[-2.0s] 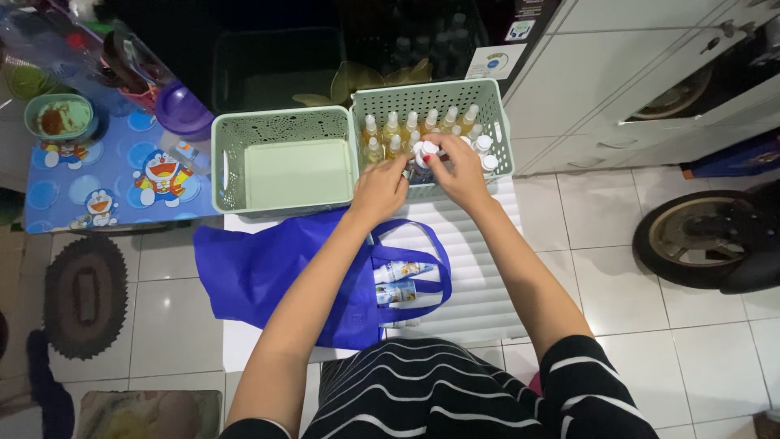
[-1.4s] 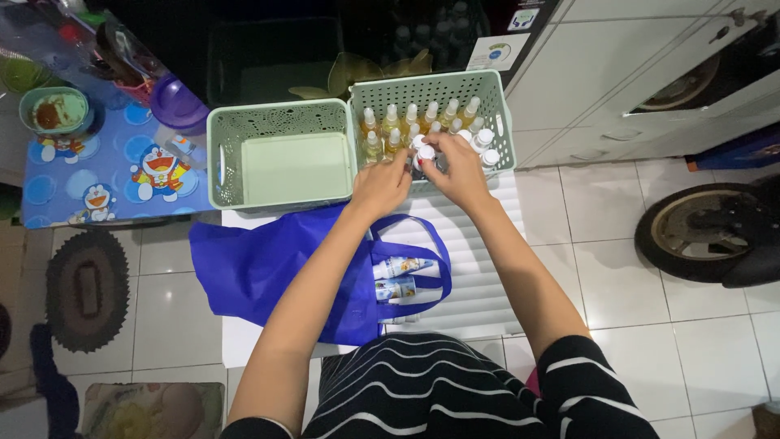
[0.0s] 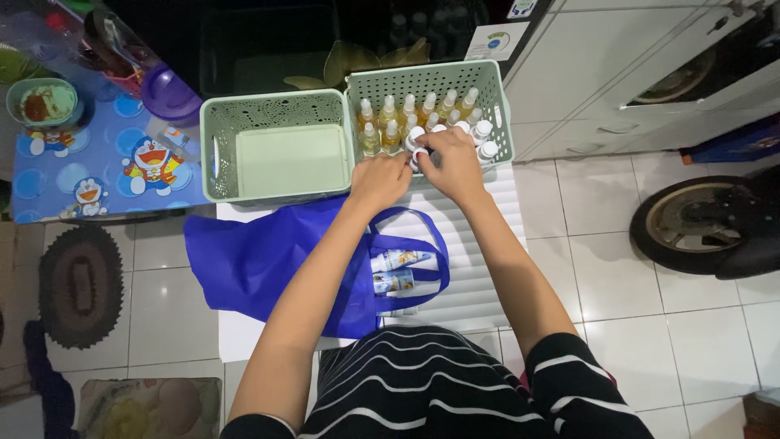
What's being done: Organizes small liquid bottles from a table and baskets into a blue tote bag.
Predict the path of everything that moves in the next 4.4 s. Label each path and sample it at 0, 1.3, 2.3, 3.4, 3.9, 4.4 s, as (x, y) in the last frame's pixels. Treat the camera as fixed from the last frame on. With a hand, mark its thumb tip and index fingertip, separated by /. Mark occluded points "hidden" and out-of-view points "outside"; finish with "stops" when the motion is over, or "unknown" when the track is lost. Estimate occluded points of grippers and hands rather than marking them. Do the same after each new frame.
small white-capped bottle: (419, 161) (413, 176) stops
small white-capped bottle: (399, 260) (399, 260) (399, 260) (382, 271) (387, 268) (392, 256)
blue tote bag: (288, 263) (288, 263) (278, 286) (285, 278) (285, 278) (281, 285)
left hand: (406, 165)/(406, 158) (390, 216)/(396, 193) (374, 287)/(381, 271) (355, 289)/(366, 272) (359, 288)/(368, 277) (371, 282)/(371, 276)
right hand: (421, 155)/(419, 141) (438, 188)/(427, 172) (418, 269)/(410, 260) (371, 307)/(366, 288) (382, 302)/(379, 284) (384, 293)/(377, 275)

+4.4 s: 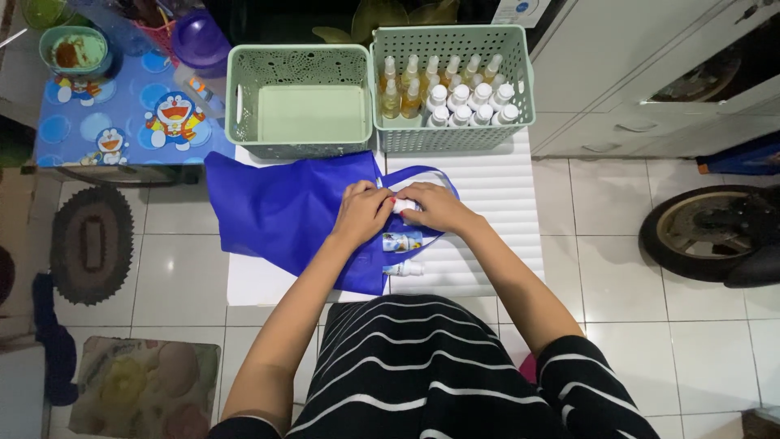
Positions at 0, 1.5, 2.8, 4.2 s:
small white-capped bottle: (407, 206) (419, 155) (410, 65) (408, 87)
left hand: (391, 201)/(391, 197) (413, 154)/(411, 131) (394, 51)/(401, 16) (388, 83)/(401, 36)
right hand: (402, 215)/(397, 199) (423, 144)/(427, 122) (411, 26)/(418, 6) (407, 63)/(411, 37)

